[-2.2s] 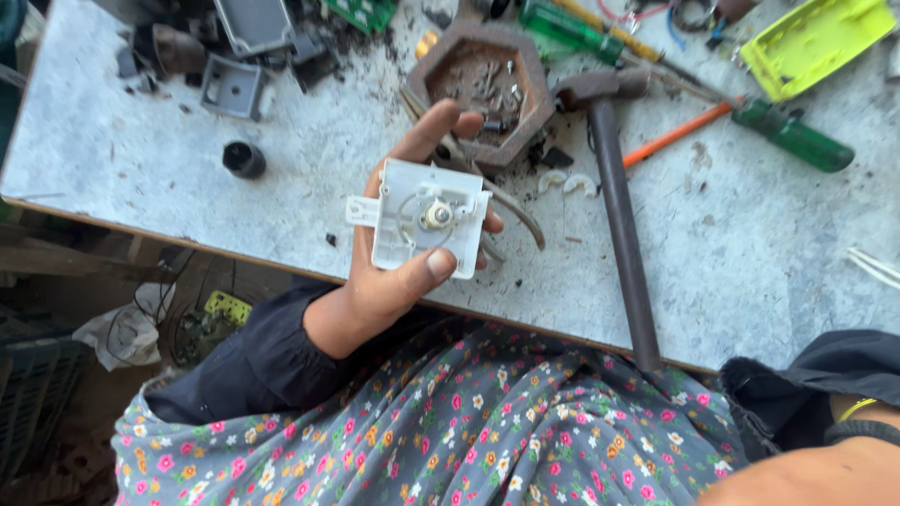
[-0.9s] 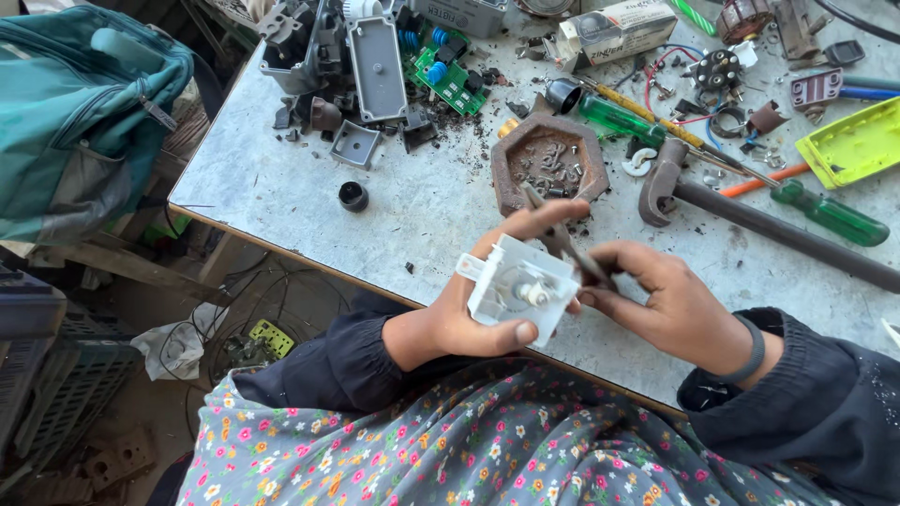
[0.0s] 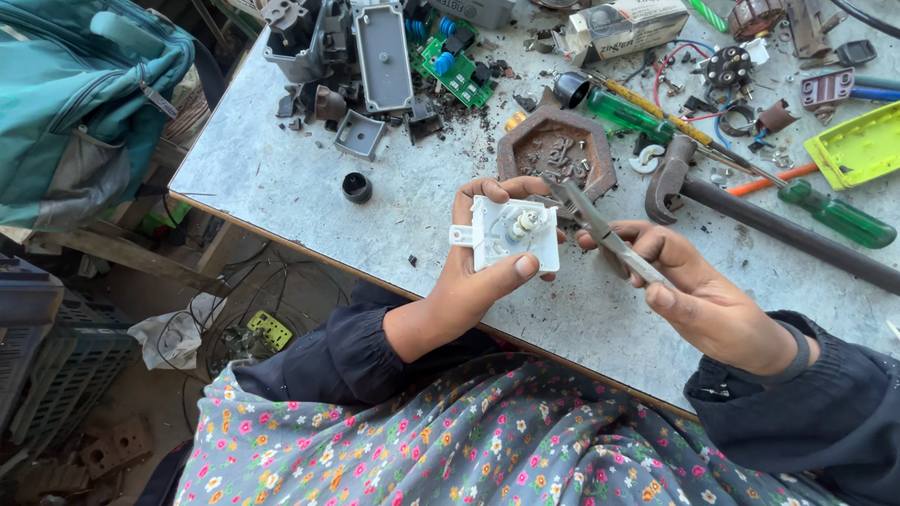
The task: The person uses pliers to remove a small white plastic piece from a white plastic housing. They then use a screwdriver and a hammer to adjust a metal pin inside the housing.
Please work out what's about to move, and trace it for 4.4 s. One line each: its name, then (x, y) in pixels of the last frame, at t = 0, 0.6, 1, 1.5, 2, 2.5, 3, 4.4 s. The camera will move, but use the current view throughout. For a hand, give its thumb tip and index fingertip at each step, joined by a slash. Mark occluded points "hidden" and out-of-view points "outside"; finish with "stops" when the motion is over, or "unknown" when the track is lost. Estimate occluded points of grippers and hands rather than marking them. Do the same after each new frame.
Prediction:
white plastic housing with shaft: (513, 235) (522, 245) (527, 262) (527, 271) (531, 280) (532, 284) (527, 279) (540, 276)
metal needle-nose pliers: (607, 239) (590, 261) (591, 268) (608, 269) (607, 287) (630, 265) (622, 293) (608, 297)
left hand: (532, 262)/(507, 195) (557, 285)/(520, 213) (568, 304)/(527, 225) (571, 305)/(529, 236) (567, 303)/(537, 241) (566, 314)/(539, 247) (543, 315)/(533, 238) (567, 329)/(559, 248)
right hand: (652, 288)/(635, 285) (595, 331)/(611, 290) (584, 325)/(601, 288) (605, 299)/(616, 276) (606, 318)/(600, 274) (614, 325)/(609, 309) (644, 338)/(591, 298) (597, 352)/(610, 281)

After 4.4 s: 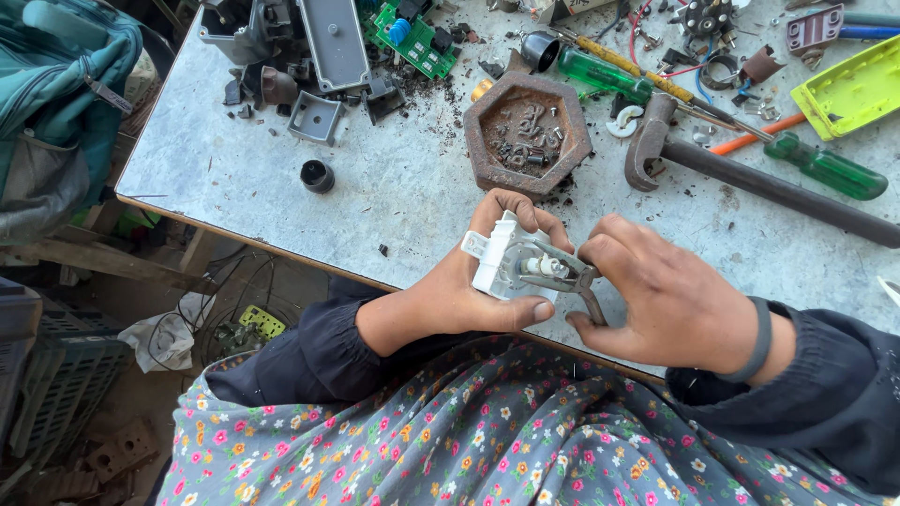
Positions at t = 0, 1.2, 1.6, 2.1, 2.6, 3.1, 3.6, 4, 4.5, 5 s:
white plastic housing with shaft: (512, 260) (520, 263) (524, 264) (513, 265) (509, 280) (493, 246) (514, 251) stops
metal needle-nose pliers: (579, 278) (585, 262) (582, 263) (574, 266) (574, 266) (583, 248) (587, 251) (600, 263) (588, 271) (588, 269)
left hand: (543, 313)/(530, 229) (556, 301)/(528, 223) (558, 302)/(530, 229) (547, 308)/(521, 228) (546, 318)/(512, 242) (529, 276)/(495, 206) (550, 288)/(519, 210) stops
right hand: (579, 331)/(588, 258) (586, 279)/(588, 235) (577, 289)/(582, 240) (578, 292)/(575, 245) (585, 286)/(567, 237) (580, 264)/(574, 229) (606, 264)/(578, 248) (621, 264)/(581, 263) (616, 273)/(577, 278) (617, 291)/(581, 258)

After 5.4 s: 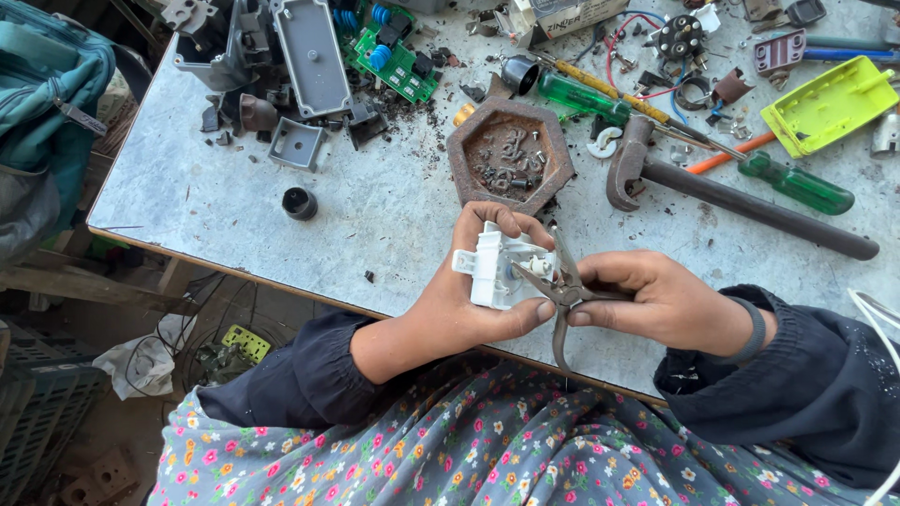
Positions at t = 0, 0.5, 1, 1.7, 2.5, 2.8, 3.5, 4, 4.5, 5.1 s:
white plastic housing with shaft: (506, 270) (499, 254) (504, 262) (506, 264) (512, 268) (511, 273) (499, 279) (499, 250) (522, 270) (529, 289)
metal needle-nose pliers: (568, 294) (558, 273) (563, 276) (570, 281) (575, 266) (573, 267) (601, 272) (597, 230) (595, 243) (570, 246)
left hand: (546, 312)/(515, 234) (536, 291)/(505, 220) (541, 298)/(513, 226) (543, 307)/(520, 230) (550, 307)/(521, 231) (545, 300)/(519, 235) (523, 321)/(510, 229) (531, 279)/(506, 211) (549, 321)/(520, 220) (559, 326)/(544, 245)
right hand: (582, 321)/(566, 300) (576, 294)/(571, 255) (555, 331)/(563, 248) (565, 334)/(574, 266) (574, 272)/(573, 224) (576, 284)/(576, 249) (583, 298)/(588, 262) (600, 251)/(603, 216) (591, 262)/(601, 232) (568, 302)/(569, 270)

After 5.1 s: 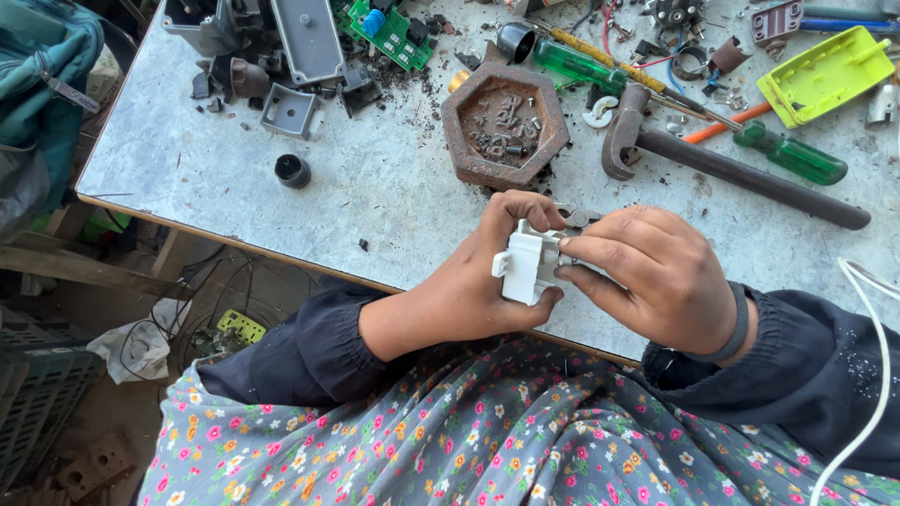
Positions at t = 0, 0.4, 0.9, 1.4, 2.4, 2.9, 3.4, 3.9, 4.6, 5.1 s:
white plastic housing with shaft: (529, 264) (530, 264) (530, 262) (524, 261) (517, 254) (499, 248) stops
metal needle-nose pliers: (579, 219) (579, 219) (579, 219) (587, 220) (590, 222) (619, 214) (635, 198) (595, 295) (598, 305) (602, 303)
left hand: (559, 302)/(543, 218) (560, 298)/(542, 219) (558, 297)/(539, 219) (551, 299)/(533, 221) (542, 297)/(518, 226) (530, 286)/(498, 216) (522, 282)/(495, 206) (516, 284)/(489, 210) stops
right hand: (568, 277)/(569, 244) (570, 284)/(577, 244) (568, 279)/(574, 244) (601, 224)/(595, 196) (616, 232)/(609, 202) (634, 218)/(612, 207) (640, 226)/(611, 209) (605, 334)/(578, 292) (620, 311)/(563, 308) (625, 362)/(563, 321)

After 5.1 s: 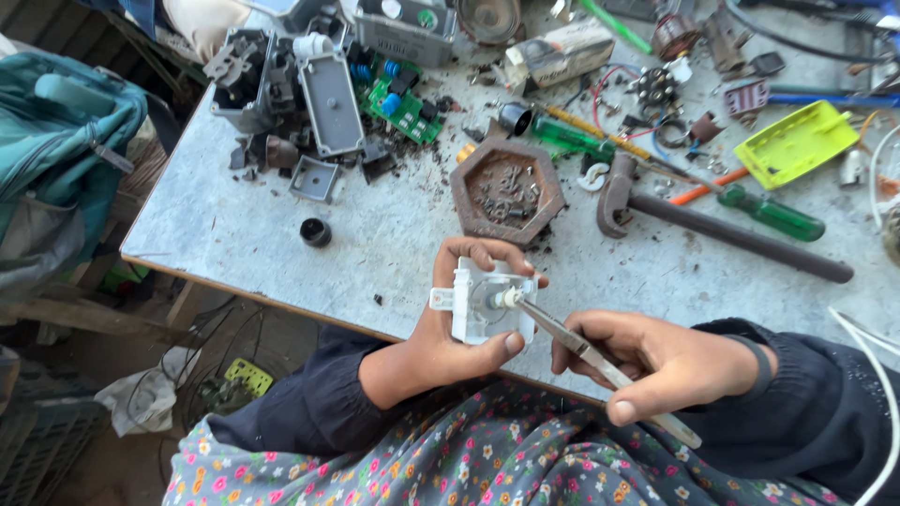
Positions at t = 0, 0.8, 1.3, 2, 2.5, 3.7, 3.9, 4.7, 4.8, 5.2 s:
white plastic housing with shaft: (491, 302) (488, 306) (492, 309) (486, 301) (509, 328) (463, 282) (470, 277) (489, 284) (491, 289) (489, 299)
metal needle-nose pliers: (591, 354) (600, 353) (600, 356) (607, 332) (605, 269) (566, 284) (557, 291) (545, 290) stops
left hand: (512, 340)/(487, 268) (512, 343)/(491, 268) (516, 347)/(495, 279) (506, 338)/(490, 264) (523, 370)/(520, 300) (482, 310)/(463, 242) (493, 305)/(469, 239) (517, 316)/(489, 250) (519, 318)/(491, 252) (528, 328)/(495, 265)
right hand: (616, 411)/(559, 370) (614, 388)/(574, 378) (595, 393)/(568, 375) (629, 352)/(582, 331) (611, 302)/(601, 262) (621, 314)/(623, 316) (603, 344)/(617, 336) (557, 359)/(575, 331) (556, 357)/(574, 329) (564, 336)/(588, 325)

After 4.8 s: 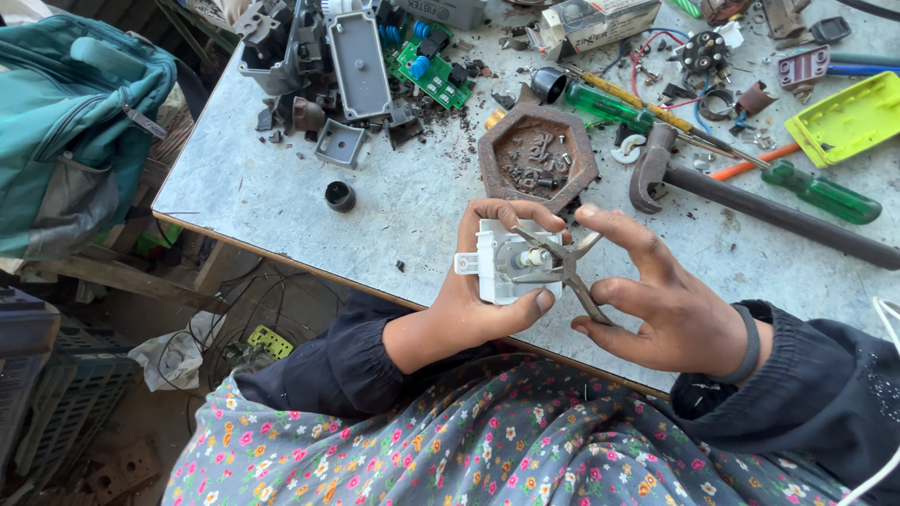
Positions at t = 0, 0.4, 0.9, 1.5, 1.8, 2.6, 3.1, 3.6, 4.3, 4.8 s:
white plastic housing with shaft: (515, 263) (512, 273) (511, 255) (516, 258) (515, 255) (516, 268) (512, 273) (515, 265) (525, 277) (525, 283)
metal needle-nose pliers: (570, 267) (575, 272) (583, 259) (573, 275) (564, 267) (568, 286) (565, 296) (569, 281) (575, 285) (581, 287)
left hand: (543, 294)/(516, 225) (552, 304)/(520, 238) (542, 289)/(517, 217) (544, 295)/(527, 221) (544, 294)/(524, 216) (534, 306)/(535, 226) (535, 306)/(534, 240) (550, 299)/(534, 231) (558, 308)/(538, 241) (561, 309)/(538, 244)
right hand: (579, 335)/(600, 308) (588, 315)/(614, 304) (623, 306)/(621, 293) (652, 281)/(621, 289) (645, 278)/(610, 286) (654, 266)/(638, 303) (626, 272)/(600, 295) (596, 296)/(596, 254) (580, 357)/(584, 265) (592, 340)/(587, 266)

